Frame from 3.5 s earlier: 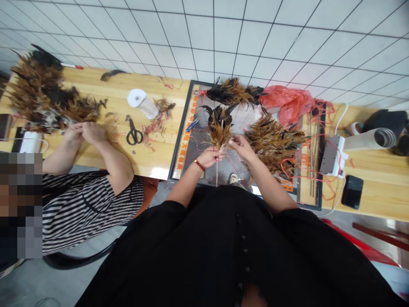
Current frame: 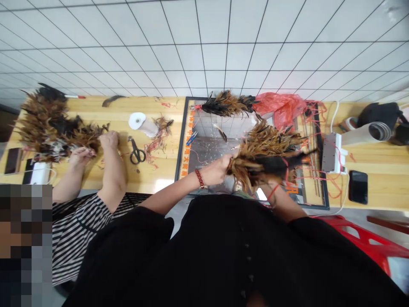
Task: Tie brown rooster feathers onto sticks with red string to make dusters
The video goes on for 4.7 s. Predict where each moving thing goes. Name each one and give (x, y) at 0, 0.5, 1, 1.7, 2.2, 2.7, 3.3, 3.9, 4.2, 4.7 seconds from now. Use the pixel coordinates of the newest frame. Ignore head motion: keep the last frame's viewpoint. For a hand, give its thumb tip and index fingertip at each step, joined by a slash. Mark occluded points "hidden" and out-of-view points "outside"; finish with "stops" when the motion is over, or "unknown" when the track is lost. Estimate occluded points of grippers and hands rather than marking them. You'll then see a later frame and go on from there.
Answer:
feather duster on a stick: (259, 167) (236, 173) (222, 141) (212, 143) (197, 140) (210, 138) (220, 135) (218, 133) (216, 131) (223, 130)
red string: (249, 170) (264, 176) (276, 213) (227, 162) (222, 162) (229, 159) (237, 168) (240, 169) (236, 162) (225, 157)
single brown feather: hidden hidden hidden hidden (253, 125) (243, 136) (222, 146) (224, 145) hidden hidden
left hand: (228, 173)/(234, 166) (212, 175)/(215, 173) (218, 164)/(219, 165) (213, 162)/(210, 165) (205, 157)/(203, 158) (215, 153)/(214, 155) (224, 154)/(225, 156) (227, 155)/(224, 157) (225, 156)/(216, 161) (223, 155)/(219, 149)

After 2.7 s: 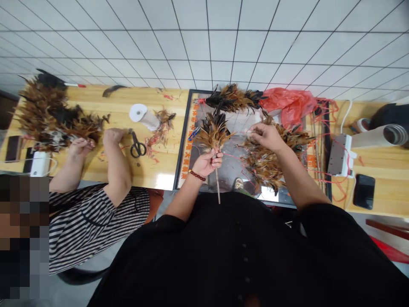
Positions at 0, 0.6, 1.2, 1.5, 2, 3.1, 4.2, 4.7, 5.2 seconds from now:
feather duster on a stick: (213, 134) (224, 131) (223, 128) (220, 127) (227, 126) (252, 154) (216, 128) (213, 133) (222, 134)
red string: (233, 157) (240, 167) (243, 167) (240, 159) (228, 154) hidden (233, 161) (233, 161) (237, 160)
single brown feather: (248, 133) (226, 142) (228, 142) hidden hidden hidden hidden hidden hidden
single brown feather: hidden hidden hidden hidden hidden hidden hidden (255, 132) (242, 141)
left hand: (218, 150)/(217, 152) (227, 151)/(228, 153) (230, 152)/(227, 154) (229, 153)/(219, 158) (226, 152)/(222, 145) (227, 172)/(226, 166) (216, 144)/(218, 148) (216, 146)/(217, 151) (223, 149)/(224, 152)
right hand: (249, 135)/(247, 133) (228, 150)/(223, 151) (228, 149)/(223, 150) (234, 145)/(234, 139) (230, 156)/(226, 159) unknown

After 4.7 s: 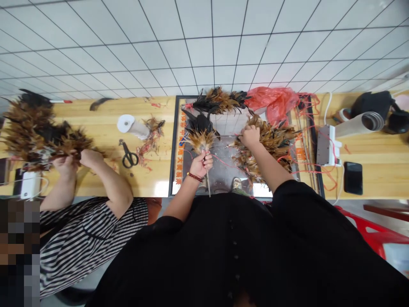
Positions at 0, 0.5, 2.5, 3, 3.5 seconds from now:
feather duster on a stick: (202, 136) (211, 137) (232, 166) (238, 150) (215, 134)
red string: (224, 162) (228, 161) (250, 186) (255, 197) (224, 162)
single brown feather: (243, 131) (230, 142) hidden hidden hidden
left hand: (206, 149)/(207, 154) (213, 152)/(214, 154) (217, 165)/(219, 164) (220, 170)/(219, 161) (214, 149)/(213, 157)
right hand: (241, 136)/(241, 134) (236, 144)/(232, 140) (225, 154)/(224, 157) (226, 165)/(229, 169) (228, 164)/(229, 168)

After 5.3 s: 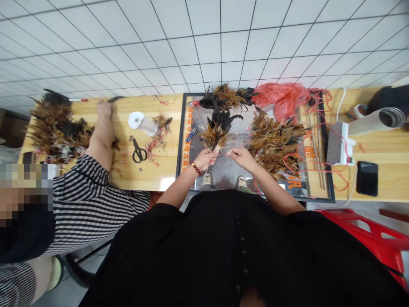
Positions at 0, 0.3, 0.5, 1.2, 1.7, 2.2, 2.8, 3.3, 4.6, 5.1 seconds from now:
feather duster on a stick: (217, 132) (224, 138) (228, 162) (218, 128) (218, 133) (216, 128) (222, 132) (216, 127) (245, 143) (227, 128)
red string: (225, 151) (223, 153) (229, 159) (251, 179) (247, 188) (236, 156) (237, 166) (227, 152) (247, 178) (247, 175)
single brown feather: hidden hidden hidden hidden hidden (254, 148) (227, 143) hidden hidden hidden
left hand: (223, 150)/(213, 154) (223, 159)/(217, 155) (216, 168)/(217, 162) (224, 154)/(216, 155) (226, 154)/(215, 158) (217, 140)/(220, 152) (230, 146)/(225, 153) (225, 148)/(214, 150) (226, 158)/(224, 153) (225, 141)/(226, 149)
right hand: (227, 153)/(226, 158) (224, 153)/(223, 157) (223, 157)/(224, 158) (229, 157)/(232, 159) (243, 168)/(243, 172) (250, 153)/(252, 156) (223, 145)/(229, 149) (231, 151)/(231, 156) (226, 157)/(230, 159) (237, 156)/(240, 159)

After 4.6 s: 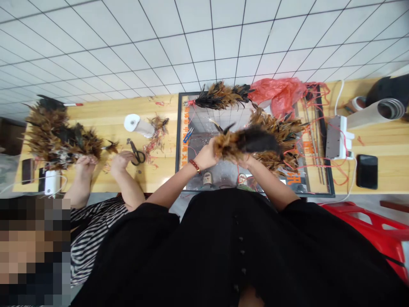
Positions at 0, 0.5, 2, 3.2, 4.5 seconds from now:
feather duster on a stick: (242, 142) (223, 128) (213, 131) (214, 125) (233, 130)
red string: (245, 177) (245, 174) (237, 165) (225, 152) (262, 184)
left hand: (224, 158)/(221, 153) (222, 140)/(223, 149) (205, 138)/(216, 150) (224, 146)/(215, 150) (230, 158)/(223, 158)
right hand: (224, 157)/(228, 158) (235, 155)/(238, 158) (229, 134)/(225, 134) (227, 154)/(228, 159) (228, 155)/(228, 160)

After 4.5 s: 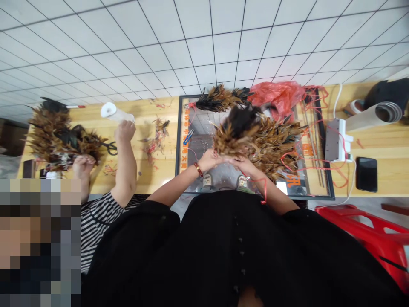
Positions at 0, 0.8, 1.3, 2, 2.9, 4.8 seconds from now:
feather duster on a stick: (233, 132) (223, 136) (212, 137) (214, 135) (218, 129) (232, 177)
red string: (262, 186) (257, 193) (232, 169) (232, 166) (237, 168) hidden
single brown feather: hidden hidden (251, 129) (227, 142) (218, 140) hidden
left hand: (230, 160)/(223, 159) (225, 155)/(216, 158) (219, 151)/(214, 158) (208, 141)/(218, 153) (225, 151)/(219, 155) (211, 172)/(217, 168)
right hand: (228, 157)/(228, 162) (234, 170)/(235, 175) (250, 138)/(246, 138) (233, 141)/(227, 142) (222, 146)/(218, 148) unknown

